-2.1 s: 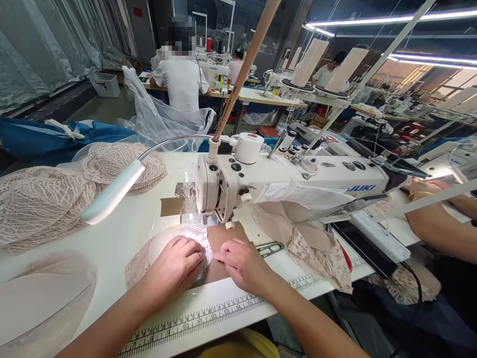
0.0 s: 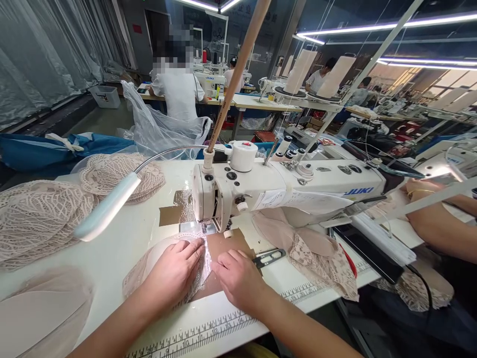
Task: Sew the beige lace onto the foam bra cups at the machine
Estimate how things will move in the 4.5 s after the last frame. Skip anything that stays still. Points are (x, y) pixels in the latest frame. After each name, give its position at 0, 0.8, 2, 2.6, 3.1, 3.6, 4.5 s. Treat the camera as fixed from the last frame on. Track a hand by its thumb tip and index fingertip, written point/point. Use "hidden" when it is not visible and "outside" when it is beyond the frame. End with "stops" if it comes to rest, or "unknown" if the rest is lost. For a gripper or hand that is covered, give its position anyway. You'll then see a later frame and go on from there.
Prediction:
foam bra cup with beige lace: (167, 265) (168, 252) (167, 234) (168, 223) (175, 257) (176, 268) (178, 265)
left hand: (197, 261)/(208, 250) (182, 257)/(206, 241) (192, 246)/(204, 241) (190, 235)/(206, 233) (188, 248)/(192, 239) (196, 251)/(203, 247) (197, 252)/(207, 244)
right hand: (223, 271)/(214, 270) (219, 261)/(215, 263) (216, 248)/(205, 242) (215, 241)/(206, 240) (217, 242)/(208, 239) (216, 247)/(205, 242) (217, 248)/(208, 248)

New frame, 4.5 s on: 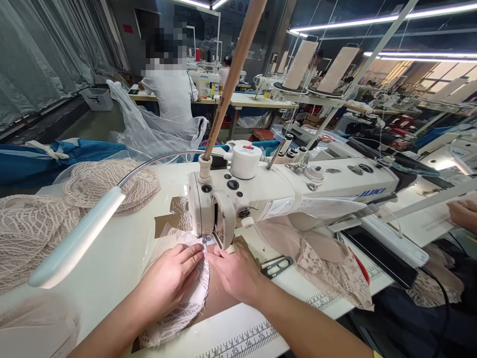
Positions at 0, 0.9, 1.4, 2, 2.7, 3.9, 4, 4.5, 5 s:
foam bra cup with beige lace: (176, 283) (175, 261) (173, 252) (170, 248) (169, 244) (165, 249) stops
left hand: (197, 268)/(208, 256) (191, 264)/(207, 254) (197, 258)/(205, 254) (198, 264)/(206, 258) (198, 266)/(208, 257) (193, 275)/(199, 261) (193, 267)/(199, 268) (181, 270)/(196, 266) (195, 274)/(202, 273)
right hand: (218, 261)/(208, 261) (216, 257)/(205, 252) (218, 258)/(206, 253) (217, 252)/(206, 247) (217, 258)/(205, 252) (218, 254)/(208, 249) (216, 255)/(205, 249) (205, 259)/(208, 266) (209, 275)/(203, 272)

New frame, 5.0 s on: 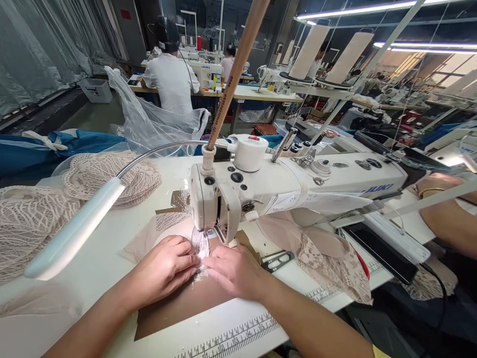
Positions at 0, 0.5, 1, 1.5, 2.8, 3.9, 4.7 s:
foam bra cup with beige lace: (165, 243) (165, 239) (159, 237) (160, 234) (151, 220) (141, 227) (141, 227)
foam bra cup with beige lace: (34, 320) (34, 320) (34, 320) (34, 320) (34, 320) (184, 279) (188, 278)
left hand: (196, 267)/(203, 265) (200, 256)/(206, 248) (194, 251)/(204, 244) (195, 253)/(207, 247) (163, 238)/(179, 221) (186, 250)/(188, 251) (199, 262)/(205, 250)
right hand: (210, 268)/(204, 265) (218, 260)/(213, 262) (220, 252)/(207, 242) (217, 256)/(205, 247) (218, 253)/(204, 247) (211, 276)/(214, 283) (211, 263)/(210, 256)

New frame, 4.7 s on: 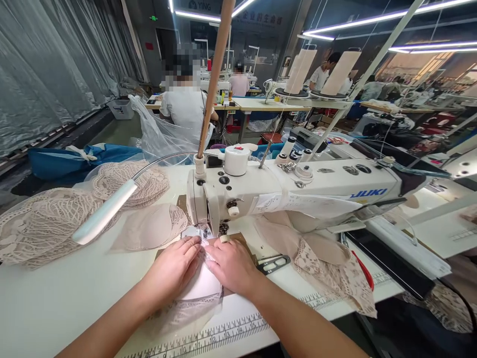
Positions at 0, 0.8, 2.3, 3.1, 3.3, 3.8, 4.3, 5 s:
foam bra cup with beige lace: (190, 278) (179, 276) (177, 275) (176, 264) (177, 262) (179, 255) (178, 248) (178, 251)
left hand: (197, 258)/(204, 248) (193, 247)/(200, 245) (193, 254)/(210, 246) (195, 248)/(209, 246) (195, 246)/(207, 245) (194, 249)/(203, 240) (159, 261)/(144, 272) (173, 279)/(157, 311)
right hand: (209, 260)/(208, 254) (214, 250)/(215, 255) (216, 252)/(206, 249) (216, 251)/(207, 245) (216, 250)/(208, 248) (217, 249)/(205, 242) (216, 253)/(208, 255) (216, 254)/(208, 257)

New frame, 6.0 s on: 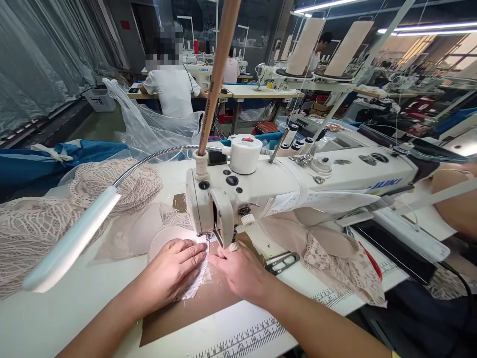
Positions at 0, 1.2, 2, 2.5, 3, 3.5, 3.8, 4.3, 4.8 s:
foam bra cup with beige lace: (177, 256) (177, 250) (176, 249) (176, 248) (176, 241) (174, 234) (174, 234) (187, 269) (182, 265)
left hand: (198, 268)/(212, 256) (196, 265)/(207, 254) (194, 272)/(211, 269) (197, 265)/(209, 256) (198, 258)/(209, 254) (196, 251)/(207, 249) (193, 249)/(204, 247) (194, 262)/(197, 260) (201, 269)/(212, 257)
right hand: (226, 267)/(214, 266) (228, 263)/(212, 258) (226, 266)/(213, 268) (225, 271)/(217, 273) (225, 264)/(216, 266) (224, 256)/(209, 244) (223, 269)/(210, 267) (227, 268)/(219, 276) (224, 264)/(220, 269)

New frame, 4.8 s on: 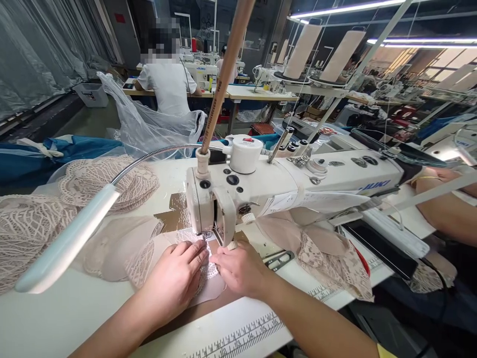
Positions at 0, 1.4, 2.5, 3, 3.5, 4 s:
foam bra cup with beige lace: (179, 265) (170, 250) (167, 231) (162, 227) (177, 305) (175, 306)
left hand: (199, 269)/(210, 256) (201, 263)/(208, 252) (188, 244)/(190, 246) (179, 242)/(185, 233) (181, 284)/(187, 254) (183, 267)/(177, 269)
right hand: (222, 263)/(218, 268) (215, 275)/(213, 273) (206, 264)/(204, 252) (259, 275)/(245, 268) (282, 268)/(262, 257) (237, 274)/(222, 260)

